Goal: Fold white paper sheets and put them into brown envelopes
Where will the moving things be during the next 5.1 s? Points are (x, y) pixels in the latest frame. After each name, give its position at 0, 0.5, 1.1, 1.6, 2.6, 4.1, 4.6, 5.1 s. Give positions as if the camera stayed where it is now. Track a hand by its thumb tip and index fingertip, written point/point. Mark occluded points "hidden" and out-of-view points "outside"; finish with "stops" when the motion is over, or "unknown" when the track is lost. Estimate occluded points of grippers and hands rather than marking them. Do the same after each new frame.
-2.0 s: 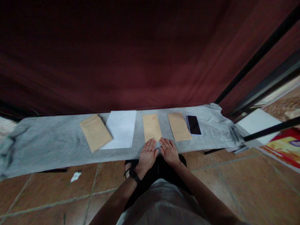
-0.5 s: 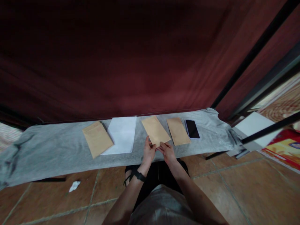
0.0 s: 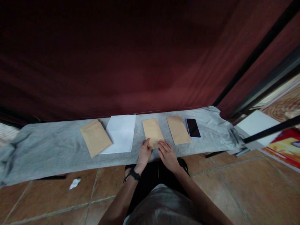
brown envelope: (153, 133) (153, 131) (154, 134) (154, 132) (154, 133) (179, 130) stops
left hand: (149, 148)/(150, 139) (162, 142)/(161, 135) (159, 126)/(159, 120) (160, 146)/(163, 139) (154, 160)/(154, 150) (154, 159)/(154, 149) (153, 159)/(154, 149) (137, 147)/(130, 139)
right hand: (159, 152)/(157, 145) (158, 155)/(156, 148) (157, 155)/(155, 145) (162, 152)/(159, 145) (166, 149)/(164, 143) (185, 139)/(186, 142) (185, 140)/(185, 142) unknown

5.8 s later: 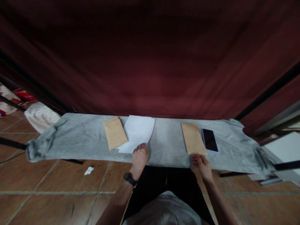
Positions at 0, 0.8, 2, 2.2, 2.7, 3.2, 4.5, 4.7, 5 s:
white paper sheet: (138, 133) (166, 142) stops
left hand: (145, 148)/(146, 147) (170, 160)/(173, 153) (163, 133)/(162, 126) (160, 131)/(157, 125) (165, 130)/(165, 123) (163, 137)/(162, 130) (163, 162)/(164, 151) (158, 162)/(159, 151) (158, 163)/(157, 151)
right hand: (196, 155)/(194, 157) (179, 148)/(178, 148) (166, 132)/(166, 127) (170, 132)/(172, 127) (166, 127)/(165, 124) (168, 127)/(169, 123) (169, 160)/(168, 150) (175, 162)/(175, 152) (177, 162)/(178, 152)

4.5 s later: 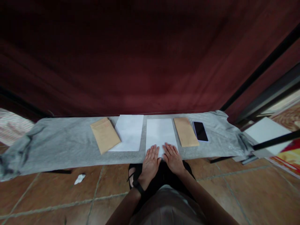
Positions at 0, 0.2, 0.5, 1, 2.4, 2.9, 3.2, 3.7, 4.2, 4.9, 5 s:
white paper sheet: (161, 137) (161, 137) (161, 137) (161, 137) (162, 137) (160, 137) (160, 138) (156, 136) (161, 117) (162, 146) (160, 146)
left hand: (159, 158)/(159, 147) (154, 159)/(154, 148) (154, 160)/(153, 148) (160, 163)/(161, 151) (161, 147)/(158, 138) unknown
right hand: (164, 155)/(163, 146) (171, 156)/(169, 147) (173, 156)/(172, 147) (172, 159)/(170, 150) (166, 150)/(166, 142) (168, 142)/(169, 133) (168, 139)/(169, 131) (170, 130)/(170, 126) (178, 124)/(177, 120) (174, 153)/(169, 147) (175, 157)/(169, 149)

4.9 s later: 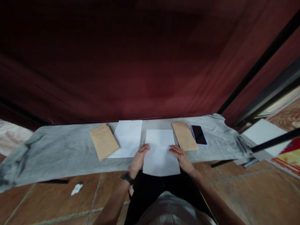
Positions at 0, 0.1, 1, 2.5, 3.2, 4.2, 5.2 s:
white paper sheet: (161, 151) (159, 151) (158, 145) (159, 145) (161, 146) (159, 140) (159, 141)
left hand: (144, 154)/(151, 150) (143, 156)/(150, 150) (169, 146)/(170, 139) (150, 165)/(156, 158) (146, 156)/(146, 159) (146, 140)/(145, 141) (147, 139)/(146, 137)
right hand: (173, 158)/(168, 152) (175, 162)/(168, 155) (175, 164)/(166, 153) (173, 161)/(167, 156) (176, 154)/(175, 153) (172, 139)/(173, 137) (161, 142)/(162, 135)

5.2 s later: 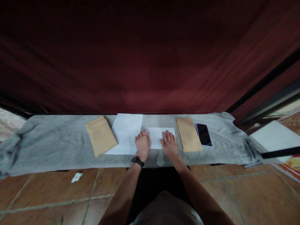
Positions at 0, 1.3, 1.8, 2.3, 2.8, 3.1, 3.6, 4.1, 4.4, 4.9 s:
left hand: (147, 136)/(146, 133) (158, 142)/(157, 134) (167, 137)/(165, 130) (156, 137)/(153, 130) (157, 144)/(158, 136) (157, 144)/(158, 136) (157, 142)/(152, 134) (165, 137)/(162, 130) (155, 136)/(151, 129) (157, 145)/(156, 137)
right hand: (162, 140)/(164, 132) (165, 138)/(166, 131) (166, 139)/(166, 131) (164, 137)/(166, 130) (160, 139)/(161, 132) (160, 143)/(161, 135) (167, 149)/(170, 140) (167, 149)/(170, 140) (166, 149)/(170, 140) (160, 140)/(160, 133)

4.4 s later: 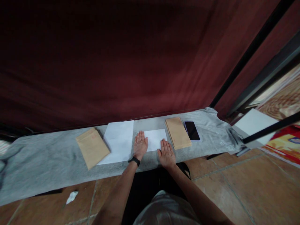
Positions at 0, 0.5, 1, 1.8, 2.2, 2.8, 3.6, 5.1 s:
left hand: (147, 139)/(143, 133) (150, 148)/(148, 140) (150, 148)/(147, 140) (153, 159)/(151, 149) (148, 160)/(143, 151) (149, 152)/(147, 143) (147, 140)/(145, 133) (155, 151)/(149, 137)
right hand: (159, 150)/(162, 141) (152, 143)/(152, 136) (156, 140)/(157, 133) (157, 159)/(158, 149) (162, 159)/(164, 148) (158, 151)/(159, 142) (155, 139)/(155, 133) (155, 122)/(154, 126)

